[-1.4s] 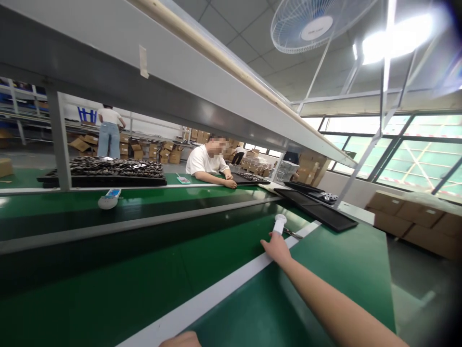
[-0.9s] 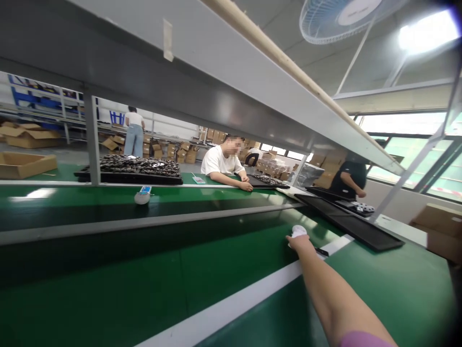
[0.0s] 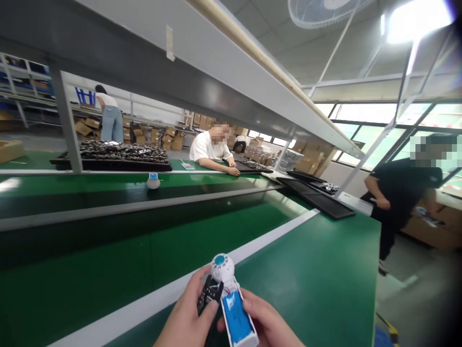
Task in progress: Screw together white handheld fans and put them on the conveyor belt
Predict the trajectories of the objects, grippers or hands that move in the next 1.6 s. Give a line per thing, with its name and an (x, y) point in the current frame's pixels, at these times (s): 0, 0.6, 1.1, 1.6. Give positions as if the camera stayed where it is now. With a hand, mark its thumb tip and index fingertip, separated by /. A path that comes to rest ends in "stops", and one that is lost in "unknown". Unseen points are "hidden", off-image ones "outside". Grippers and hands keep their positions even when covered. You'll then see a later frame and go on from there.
white handheld fan with blue battery: (231, 299) (226, 324) (221, 324) (211, 321)
left hand: (214, 298)/(211, 268) (206, 311)/(216, 276) (210, 300)/(216, 289) (211, 297)/(215, 294)
right hand: (242, 292)/(222, 292) (234, 308)/(223, 311) (230, 305)/(229, 316) (220, 301)/(219, 310)

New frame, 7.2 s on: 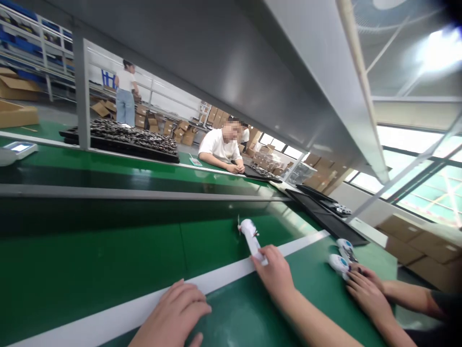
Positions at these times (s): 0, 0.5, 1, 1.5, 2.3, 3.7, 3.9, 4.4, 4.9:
white handheld fan with blue battery: (253, 242) (234, 331) (227, 339) (223, 343) outside (208, 327) (172, 237) (164, 213) (164, 213)
left hand: (190, 330)/(212, 311) (194, 333)/(215, 287) (209, 328)/(215, 309) (206, 325)/(216, 305) (205, 332)/(216, 315) (196, 296)/(194, 280) (166, 248)/(160, 234) outside outside

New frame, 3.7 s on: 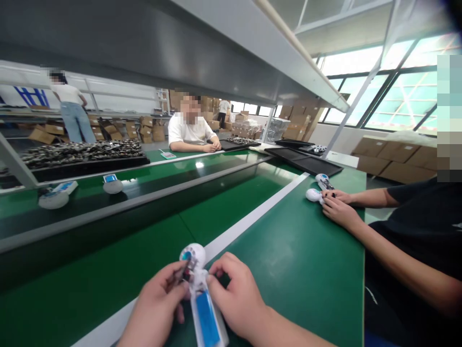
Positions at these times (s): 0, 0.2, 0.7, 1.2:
white handheld fan with blue battery: (200, 292) (151, 236) (133, 218) (133, 218)
left hand: (186, 273)/(186, 261) (145, 248)/(139, 238) (198, 322)/(212, 309) (195, 328)/(211, 313)
right hand: (216, 276)/(214, 278) (225, 258)/(223, 264) (221, 264)/(220, 272) (221, 264)/(221, 273)

